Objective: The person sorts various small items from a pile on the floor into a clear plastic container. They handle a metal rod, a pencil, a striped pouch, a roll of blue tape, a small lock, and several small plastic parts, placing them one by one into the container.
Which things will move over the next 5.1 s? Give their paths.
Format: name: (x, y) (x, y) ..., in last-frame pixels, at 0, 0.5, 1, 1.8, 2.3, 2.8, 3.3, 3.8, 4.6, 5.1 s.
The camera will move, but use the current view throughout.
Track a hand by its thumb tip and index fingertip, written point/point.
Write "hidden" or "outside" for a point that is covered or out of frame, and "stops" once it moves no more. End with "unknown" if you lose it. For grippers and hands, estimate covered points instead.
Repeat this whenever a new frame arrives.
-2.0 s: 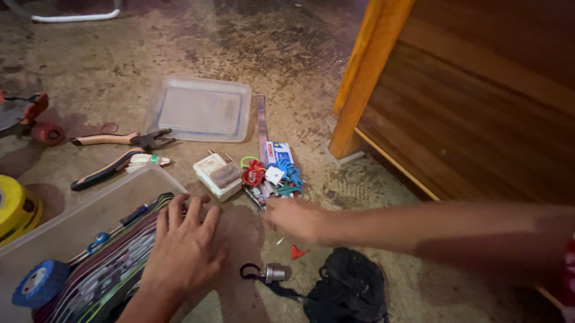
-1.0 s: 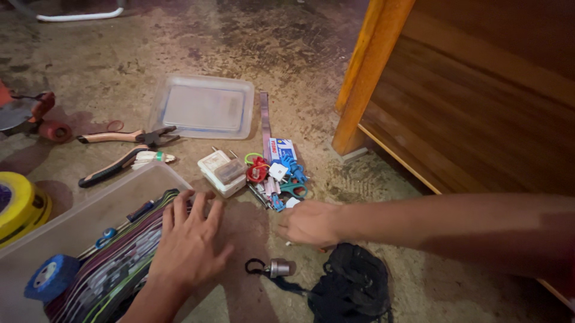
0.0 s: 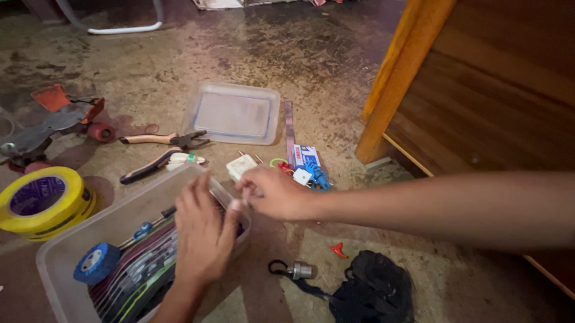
short dark pencil: (283, 198) (283, 198) (279, 198) (264, 204) (253, 204) (241, 204) (229, 203) hidden hidden hidden
left hand: (239, 201)/(208, 171) (269, 261)/(263, 220) (265, 262)/(262, 226) (258, 259)/(262, 227) (260, 253)/(260, 226) (255, 251)/(261, 220) (226, 197)/(195, 165) (247, 212)/(226, 183) (252, 246)/(259, 228) (251, 244)/(258, 229)
right hand: (248, 201)/(239, 189) (327, 282)/(308, 255) (302, 243)/(278, 215) (309, 251)/(290, 237) (294, 251)/(256, 230) (297, 253)/(293, 248) (230, 200)/(227, 195) (280, 191)/(272, 183) (314, 235)/(290, 219) (288, 234)/(288, 228)

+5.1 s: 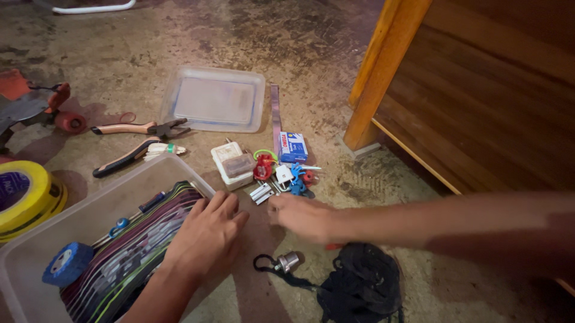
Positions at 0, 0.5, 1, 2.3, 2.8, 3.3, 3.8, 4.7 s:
teal-handled scissors: hidden (256, 221) (249, 215) (231, 177) (203, 165) (188, 175) (171, 185) (171, 185)
left hand: (235, 238)/(242, 223) (248, 222)/(241, 203) (250, 232)/(241, 218) (208, 196)/(203, 195) (199, 196)/(191, 187) (202, 192)/(182, 173) (239, 211)/(227, 192) (228, 198)/(197, 168)
right hand: (276, 226)/(275, 219) (255, 193)/(252, 184) (256, 185)/(251, 179) (242, 178)/(238, 189) (206, 180)/(204, 180) (211, 203)/(195, 195) (270, 209)/(253, 195) (287, 247)/(273, 229)

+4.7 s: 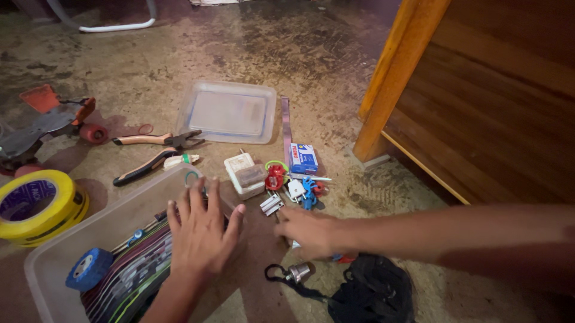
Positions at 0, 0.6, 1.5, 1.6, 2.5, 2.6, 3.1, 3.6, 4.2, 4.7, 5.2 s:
thin dark metal file: (282, 228) (282, 228) (282, 228) (282, 228) (282, 228) (282, 228) hidden hidden (279, 219) (149, 229) hidden
left hand: (240, 206)/(211, 177) (235, 208)/(202, 178) (197, 204)/(156, 173) (200, 208)/(162, 178) (293, 282)/(295, 237) (294, 294)/(298, 246) (294, 292)/(282, 231) (297, 294)/(270, 221) (303, 285)/(267, 233) (146, 248)/(145, 248) (110, 296)/(100, 304)
right hand: (297, 256)/(283, 238) (296, 253)/(285, 244) (200, 200)/(189, 191) (205, 205)/(195, 192) (315, 256)/(299, 227) (328, 258)/(312, 234) (290, 236)/(276, 225) (300, 248)/(281, 238) (272, 203)/(272, 195) (176, 197)/(178, 204) (176, 226)/(175, 237)

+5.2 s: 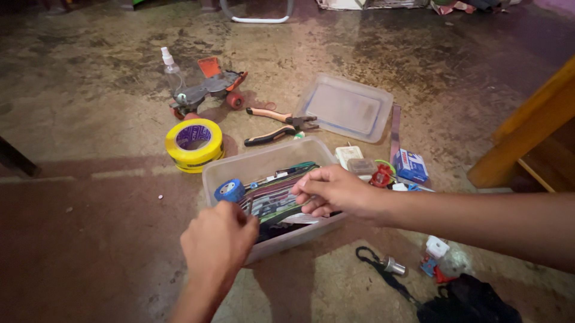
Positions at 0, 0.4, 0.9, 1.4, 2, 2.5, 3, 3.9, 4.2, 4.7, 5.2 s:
silver staple strips: (372, 194) (372, 194) (372, 194) (372, 194) (381, 194) (381, 199) (348, 202) (286, 206) hidden hidden hidden
dark metal rod: (473, 190) (473, 190) (473, 190) (473, 190) (473, 190) (473, 190) (473, 190) (473, 190) (473, 190) (448, 207) (431, 218)
left hand: (250, 219)/(240, 223) (250, 213)/(243, 224) (388, 238)/(397, 217) (354, 261)/(365, 215) (357, 261)/(367, 215) (358, 245)/(366, 218) (363, 241)/(368, 220) (258, 195)/(256, 180) (258, 186)/(253, 180) (356, 233)/(369, 212) (366, 254)/(362, 213)
right hand: (303, 183)/(296, 194) (319, 183)/(312, 192) (389, 212)/(376, 196) (413, 223)/(382, 206) (413, 224)/(378, 205) (401, 223)/(370, 202) (389, 218)/(382, 211) (296, 196)/(299, 207) (288, 199)/(287, 206) (373, 204)/(367, 196) (399, 239)/(393, 223)

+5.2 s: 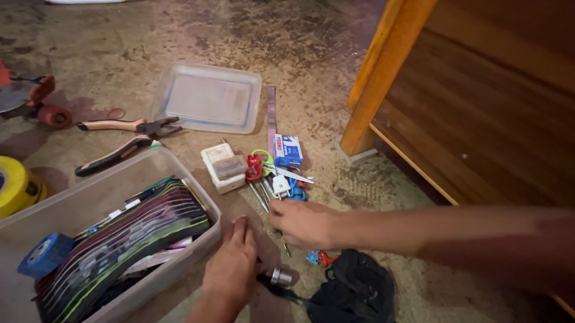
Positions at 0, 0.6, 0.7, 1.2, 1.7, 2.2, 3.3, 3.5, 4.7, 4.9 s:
dark metal rod: (281, 236) (284, 241) (284, 237) (254, 230) (147, 264) (105, 238) hidden hidden hidden hidden
long silver metal rod: (267, 193) (267, 193) (267, 193) (267, 193) (267, 193) (267, 193) (267, 193) (270, 193) (278, 226) (220, 223)
left hand: (259, 268)/(248, 224) (258, 271)/(249, 223) (258, 271)/(249, 224) (230, 194)/(249, 195) (44, 210)/(38, 196) (11, 279)/outside (248, 232)/(248, 229) (244, 237)/(248, 233) (270, 231)/(266, 230) (226, 224)/(248, 222)
right hand: (285, 242)/(278, 226) (282, 250)/(294, 242) (283, 241)/(300, 247) (263, 241)/(248, 237) (198, 262)/(184, 272) (172, 216)/(159, 203) (301, 241)/(281, 234) (298, 234)/(270, 222) (271, 227)/(284, 227) (234, 224)/(236, 227)

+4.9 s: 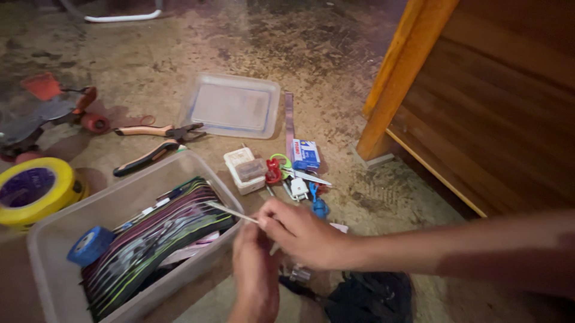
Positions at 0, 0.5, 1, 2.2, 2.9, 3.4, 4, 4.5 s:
long silver metal rod: (249, 218) (177, 266) (140, 263) (75, 283) stops
left hand: (252, 221)/(272, 220) (26, 246)/(95, 276) (16, 267)/(25, 252) outside/(21, 264) (232, 253)/(241, 229) (261, 269)/(262, 232) (260, 261)/(261, 234) (257, 260)/(260, 232)
right hand: (261, 220)/(262, 223) (181, 252)/(202, 278) (194, 251)/(196, 268) (110, 277)/(104, 269) (261, 236)/(250, 226) (325, 255)/(294, 236) (315, 263)/(287, 237) (294, 228)/(283, 214)

